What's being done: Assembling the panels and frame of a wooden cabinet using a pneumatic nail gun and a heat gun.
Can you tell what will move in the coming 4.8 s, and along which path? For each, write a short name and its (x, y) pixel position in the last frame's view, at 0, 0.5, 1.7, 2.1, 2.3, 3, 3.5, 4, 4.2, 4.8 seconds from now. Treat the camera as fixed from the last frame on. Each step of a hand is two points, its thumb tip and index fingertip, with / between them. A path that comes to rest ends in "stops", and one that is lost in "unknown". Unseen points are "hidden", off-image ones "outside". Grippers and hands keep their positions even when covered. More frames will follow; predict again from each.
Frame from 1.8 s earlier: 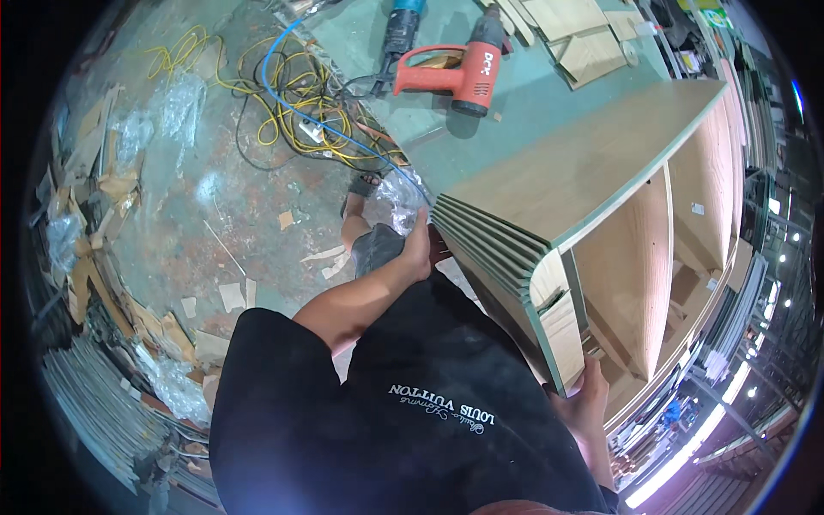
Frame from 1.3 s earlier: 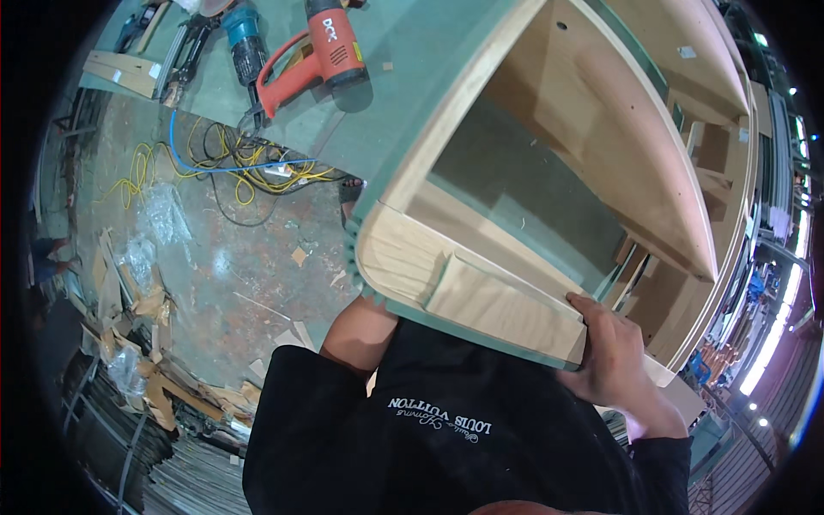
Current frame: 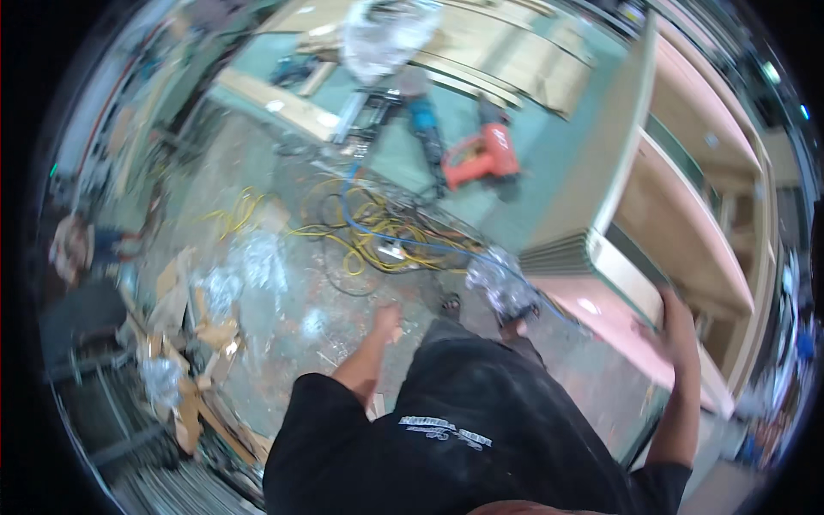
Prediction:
wooden cabinet: (669, 219) (616, 262) stops
small wood block with white label: (563, 80) (563, 80) (563, 80) (564, 89) (506, 49) (313, 243) (282, 249) (471, 310) (517, 309) (534, 302)
black pneumatic nail gun: (364, 120) (364, 120) (364, 120) (364, 120) (364, 120) (366, 116) (335, 186) (490, 367) (515, 383) (536, 385)
left hand: (399, 302)/(402, 306) (390, 307)/(391, 314) (556, 110)/(532, 92) (561, 106)/(549, 100) (490, 55)/(505, 64) (303, 276)/(331, 263) (254, 289)/(298, 251) (446, 330)/(467, 283) (502, 322)/(512, 283) (552, 318)/(561, 301)
right hand: (638, 330)/(656, 293) (647, 328)/(672, 287) (458, 373)/(477, 370) (438, 371)/(457, 367) (445, 306)/(463, 293) (374, 125)/(388, 131) (337, 220)/(349, 206) (469, 381)/(479, 378) (490, 392)/(502, 390) (533, 385)/(531, 384)

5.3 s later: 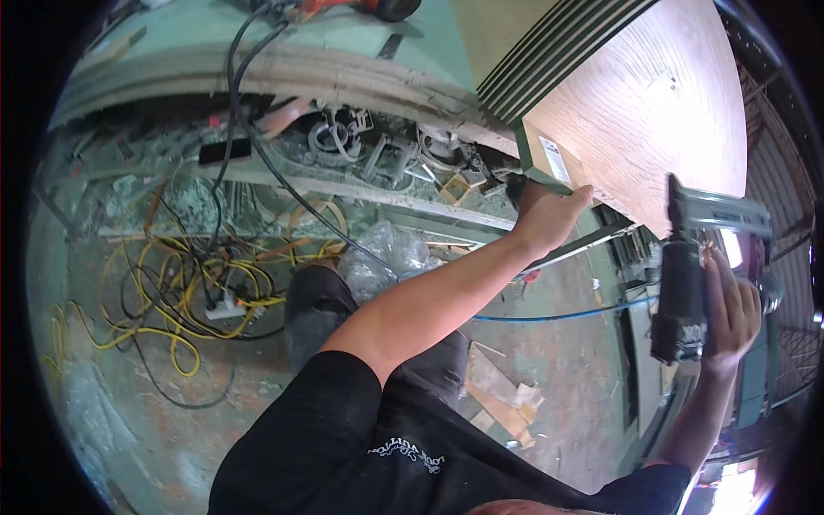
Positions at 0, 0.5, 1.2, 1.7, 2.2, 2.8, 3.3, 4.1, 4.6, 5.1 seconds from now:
small wood block with white label: (551, 160) (540, 150) (553, 163) (559, 163) (563, 160) (563, 162) (569, 165) (469, 252) (372, 260) (372, 260)
black pneumatic nail gun: (702, 264) (629, 190) (636, 183) (638, 189) (647, 190) (649, 193) (650, 192) (669, 199) (675, 207) (679, 209)
left hand: (581, 184)/(569, 165) (558, 157)/(574, 155) (599, 198)/(600, 197) (602, 202)/(598, 186) (605, 200)/(600, 178) (602, 197)/(600, 177) (598, 201)/(597, 183) (458, 269)/(433, 235) (559, 158)/(551, 139) (560, 150)/(553, 137)
right hand: (702, 276)/(707, 248) (636, 216)/(615, 182) (629, 182)/(596, 150) (624, 183)/(593, 153) (632, 181)/(593, 144) (625, 179)/(586, 142) (626, 177)/(586, 140) (610, 178)/(593, 149) (622, 176)/(599, 150) (627, 181)/(604, 155)

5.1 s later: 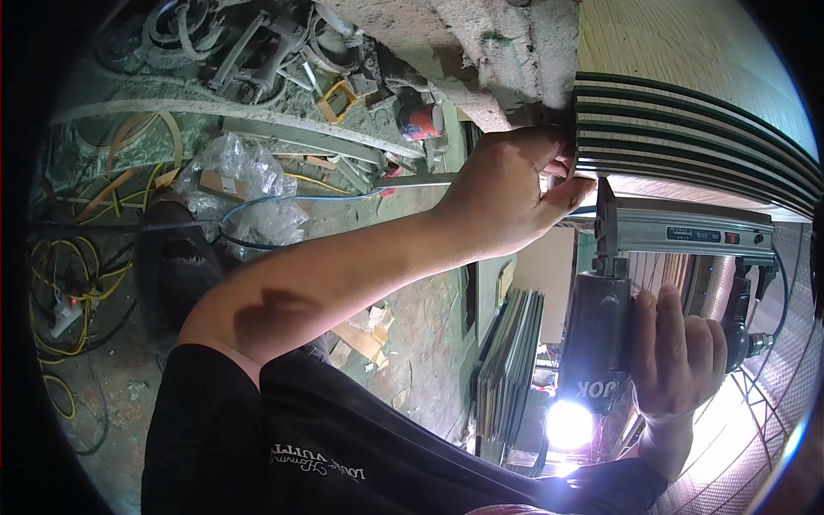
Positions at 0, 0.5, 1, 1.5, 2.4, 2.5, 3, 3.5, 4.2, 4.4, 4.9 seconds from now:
black pneumatic nail gun: (637, 290) (631, 292) (595, 313) (401, 310) (338, 302) (332, 306) (308, 316) (397, 281) (523, 247) (525, 244) (545, 238)
left hand: (580, 191)/(579, 165) (569, 195)/(564, 175) (555, 187)/(542, 168) (550, 162)/(548, 141) (521, 198)/(554, 203) (536, 185)/(563, 192) (558, 186)/(562, 194) (548, 197)/(564, 191) (551, 199)/(568, 192) (551, 198)/(568, 193) (559, 191)/(568, 190)
right hand: (650, 320)/(653, 290) (646, 317)/(648, 292) (599, 342)/(595, 311) (414, 320)/(413, 296) (340, 303)/(341, 297) (334, 307)/(337, 300) (298, 314)/(309, 305) (385, 290)/(408, 279) (516, 248)/(523, 246) (517, 245)/(526, 244) (538, 239)/(543, 238)

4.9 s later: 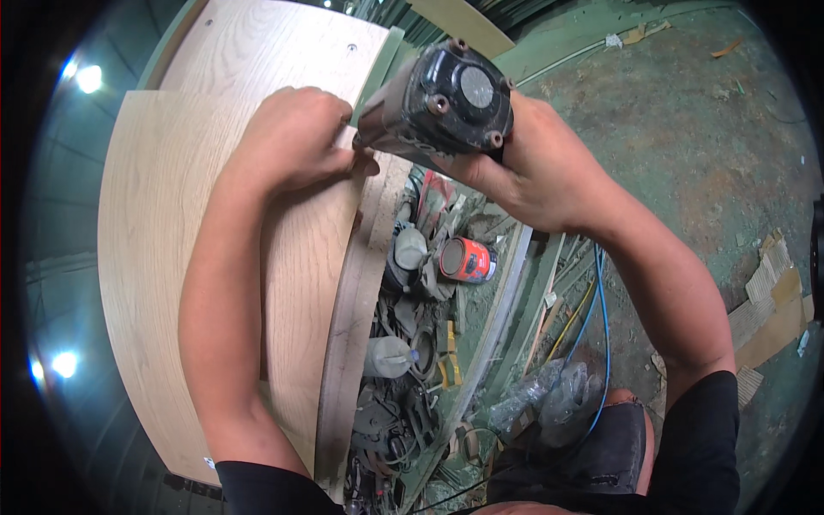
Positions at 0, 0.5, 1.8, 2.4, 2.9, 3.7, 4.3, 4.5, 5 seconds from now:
black pneumatic nail gun: (438, 113) (412, 147) (721, 379) hidden hidden hidden (699, 419) stops
left hand: (347, 160)/(331, 137) (364, 154)/(353, 125) (358, 373)/(323, 341) (336, 507)/(309, 503) (312, 480)/(295, 474) outside outside (412, 497)/(404, 488) (314, 470)/(266, 473)
right hand: (449, 159)/(451, 102) (444, 140)/(427, 96) (706, 391)/(710, 381) (671, 357)/(679, 324) (572, 407)/(567, 375) (573, 424)/(563, 394) (559, 463)/(561, 439) (554, 465)/(556, 444) (526, 422)/(529, 413)

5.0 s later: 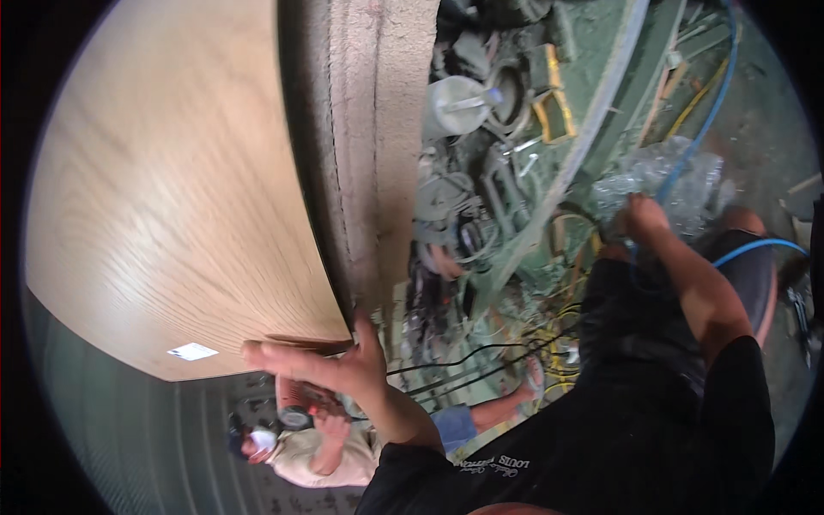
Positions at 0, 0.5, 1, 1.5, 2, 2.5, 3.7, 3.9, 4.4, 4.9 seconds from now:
small wood block with white label: (624, 218) (624, 218) (629, 210) (422, 264) (379, 292) (387, 287) (404, 262) (392, 270) (380, 292) (376, 295)
left hand: (349, 310)/(263, 349) (327, 324)/(260, 351) (352, 323)/(289, 334) (479, 295)/(438, 258) (407, 227)/(409, 196) (391, 227)/(397, 198) (366, 227)/(377, 193) (361, 234)/(376, 203) (366, 250)/(374, 218) (360, 254)/(381, 230)
right hand: (629, 219)/(632, 207) (646, 219)/(643, 206) (643, 214)/(644, 195) (518, 229)/(535, 172) (455, 220)/(482, 142) (471, 217)/(480, 139) (472, 193)/(459, 123) (451, 214)/(443, 132) (448, 230)/(446, 145) (451, 233)/(440, 150)

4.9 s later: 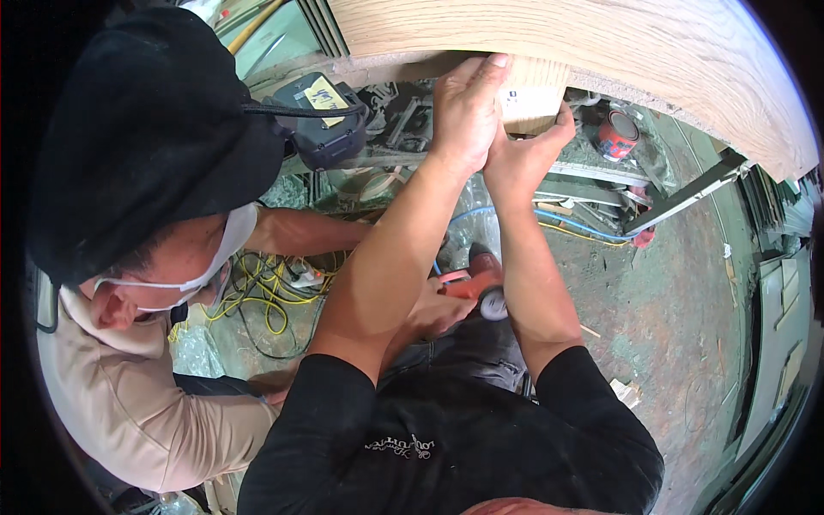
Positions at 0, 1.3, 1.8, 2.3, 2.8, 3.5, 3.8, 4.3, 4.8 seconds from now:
small wood block with white label: (532, 93) (550, 91) (540, 125) (538, 111) (535, 97) (555, 93) (571, 94) (566, 88) (576, 73)
black pneumatic nail gun: (542, 390) (542, 390) (542, 390) (537, 387) (533, 383) (618, 368) (714, 353) (661, 150) (658, 118)
left hand: (496, 54)/(515, 69) (526, 61)/(540, 70) (522, 47)/(526, 39) unknown
right hand: (478, 110)/(557, 99) (522, 153)/(586, 133) (550, 338)/(568, 328) (518, 386)/(512, 399) (517, 386)/(534, 384) (602, 394)/(610, 387) (678, 353)/(712, 309) (673, 168)/(648, 60) (675, 142)/(621, 39)

